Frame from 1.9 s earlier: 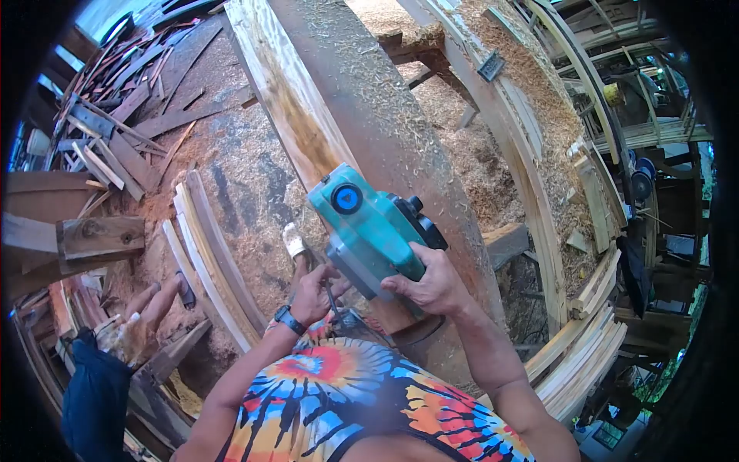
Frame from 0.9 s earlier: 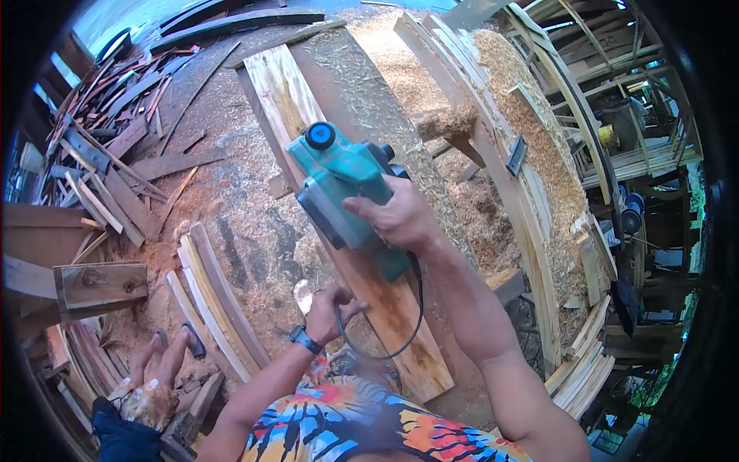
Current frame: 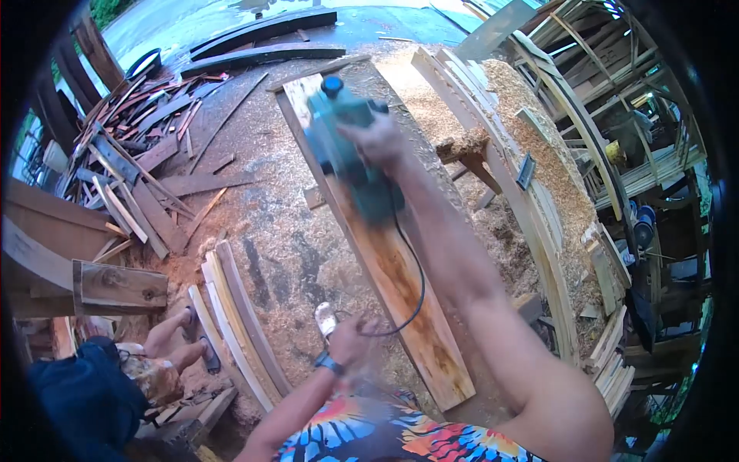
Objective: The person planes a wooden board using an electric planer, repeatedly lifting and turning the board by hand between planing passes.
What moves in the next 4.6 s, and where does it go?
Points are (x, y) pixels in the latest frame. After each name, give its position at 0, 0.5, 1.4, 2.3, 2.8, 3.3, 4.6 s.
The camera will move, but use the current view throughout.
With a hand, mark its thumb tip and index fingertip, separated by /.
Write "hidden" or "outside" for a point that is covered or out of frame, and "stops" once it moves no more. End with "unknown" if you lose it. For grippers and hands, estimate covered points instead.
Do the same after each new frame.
teal electric planer: (350, 144) (466, 397) (478, 420) (471, 402) (462, 375) (439, 324) (337, 132)
left hand: (375, 322)/(364, 328) (353, 389)/(340, 387) (391, 407)/(378, 405) (412, 402)/(401, 398) (416, 395)/(405, 372) (421, 380)/(403, 350) (397, 320)/(370, 288)
right hand: (340, 129)/(344, 128) (470, 429)/(474, 408) (480, 445)/(483, 431) (475, 424)/(479, 410) (465, 398)/(469, 383) (437, 338)/(444, 321) (327, 115)/(339, 123)

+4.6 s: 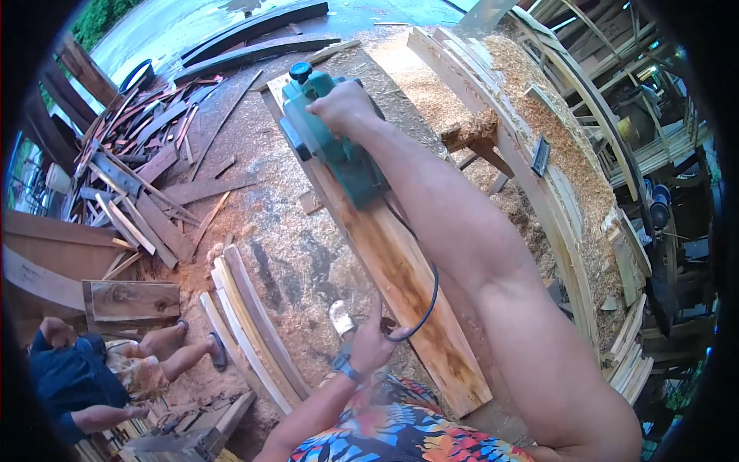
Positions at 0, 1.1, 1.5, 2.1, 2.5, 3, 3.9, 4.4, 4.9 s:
teal electric planer: (326, 129) (349, 211) (463, 415) (479, 432) (463, 402) (398, 293) (275, 78) (429, 321) (534, 426)
left hand: (407, 330)/(377, 295) (332, 366)/(329, 365) (353, 404)/(348, 403) (372, 423)/(367, 419) (364, 401)/(354, 399) (339, 357)/(328, 363) (302, 307)/(301, 308) (349, 390)/(333, 384) (455, 403)/(446, 404)
right hand: (312, 112)/(327, 119) (363, 207)/(364, 189) (468, 436)/(476, 420) (476, 457)/(485, 447) (461, 432)/(472, 423) (403, 328)/(417, 316) (254, 63)/(269, 56) (431, 329)/(440, 296) (554, 418)/(538, 414)

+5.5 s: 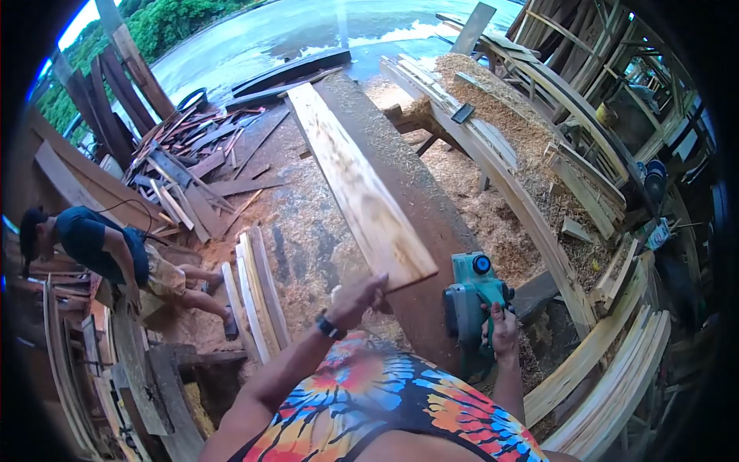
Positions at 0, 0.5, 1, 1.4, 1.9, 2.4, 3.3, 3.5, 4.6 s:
pale wooden board with brown streak: (352, 179) (353, 121) (349, 110) (348, 108) (347, 108) (354, 144) (335, 170) (330, 146) (321, 105)
left hand: (381, 277)/(384, 289) (355, 176)/(373, 167) (347, 156)/(365, 152) (336, 153)/(359, 144) (340, 150)/(358, 141) (333, 183)/(374, 177) (371, 258)/(360, 257) (375, 219)/(353, 217) (361, 159)/(374, 134)
right hand: (497, 302)/(483, 309) (497, 304)/(484, 311) (495, 304)/(484, 311) (494, 306)/(485, 313) (495, 305)/(484, 312) (494, 305)/(483, 313) (362, 291)/(378, 252) (334, 256)/(349, 208) (316, 186)/(330, 165)

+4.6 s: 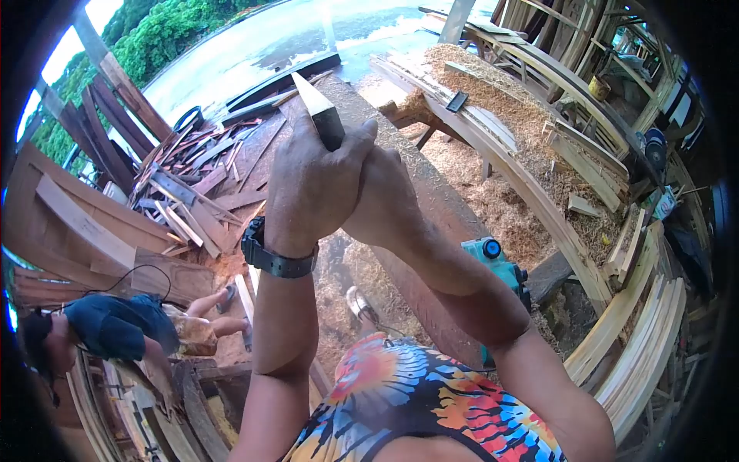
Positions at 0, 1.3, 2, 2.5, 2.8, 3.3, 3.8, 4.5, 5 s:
pale wooden board with brown streak: (316, 110) (330, 164) (329, 187) (313, 153) (311, 124) (312, 116) (314, 111) (335, 148) (346, 182)
left hand: (359, 155)/(369, 129) (353, 204)/(350, 190) (340, 266)/(359, 252) (323, 185)/(357, 165) (317, 152)/(342, 134) (319, 137)/(345, 120) (318, 130)/(345, 113) (338, 173)/(349, 172) (408, 241)/(386, 229)
right hand: (318, 185)/(329, 163) (388, 246)/(374, 209) (366, 317)/(356, 280) (332, 209)/(359, 147) (314, 154)/(337, 120) (315, 144)/(335, 101) (314, 129)/(332, 110) (364, 200)/(374, 178) (401, 282)/(411, 255)

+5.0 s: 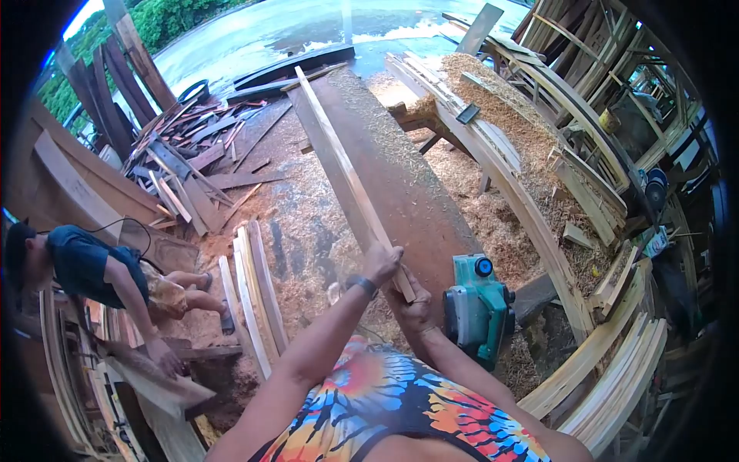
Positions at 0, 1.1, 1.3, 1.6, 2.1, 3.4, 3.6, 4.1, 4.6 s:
teal electric planer: hidden (464, 303) (449, 308) (390, 254) (275, 90) (262, 45) (267, 47) (272, 46) (273, 50)
pale wooden board with brown streak: (346, 179) (355, 196) (365, 186) (365, 186) (365, 186) (362, 172) (365, 177) (356, 166) (359, 171)
left hand: (401, 247)/(380, 232) (349, 165)/(354, 187) (346, 205)/(354, 217) (378, 343)/(393, 341) (347, 266)/(359, 269) (348, 156)/(342, 178) (346, 160)/(345, 178) (346, 154)/(339, 176) (347, 158)/(348, 174)
right hand: (389, 288)/(403, 263) (503, 306)/(485, 309) (504, 289)/(484, 294) (460, 236)/(449, 240) (327, 93)/(329, 114) (292, 50)/(296, 65) (303, 61)/(310, 80) (289, 44)/(295, 57) (282, 53)/(289, 59)

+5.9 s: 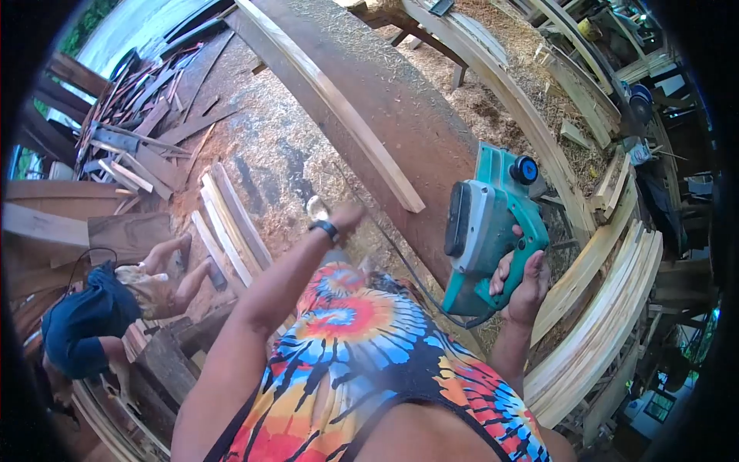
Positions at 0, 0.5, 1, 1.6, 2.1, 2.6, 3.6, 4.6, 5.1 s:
teal electric planer: (491, 231) (462, 211) (477, 205) (435, 165) (412, 129) (481, 202) (449, 226) (408, 172) (483, 246)
pale wooden board with brown streak: (333, 106) (333, 106) (333, 106) (333, 106) (333, 106) (333, 106) (343, 120) (334, 102) (350, 122)
left hand: (362, 208)/(363, 211) (317, 173)/(317, 176) (320, 182)/(321, 184) (318, 147)/(323, 150) (278, 214)/(275, 215) (323, 191)/(320, 186) (322, 82)/(297, 47) stops
right hand: (545, 252)/(517, 226) (521, 239)/(492, 210) (542, 223)/(512, 198) (501, 167)/(479, 158) (476, 106)/(453, 114) (553, 217)/(513, 205) (489, 259)/(474, 250) (439, 159)/(428, 177) (538, 276)/(505, 267)

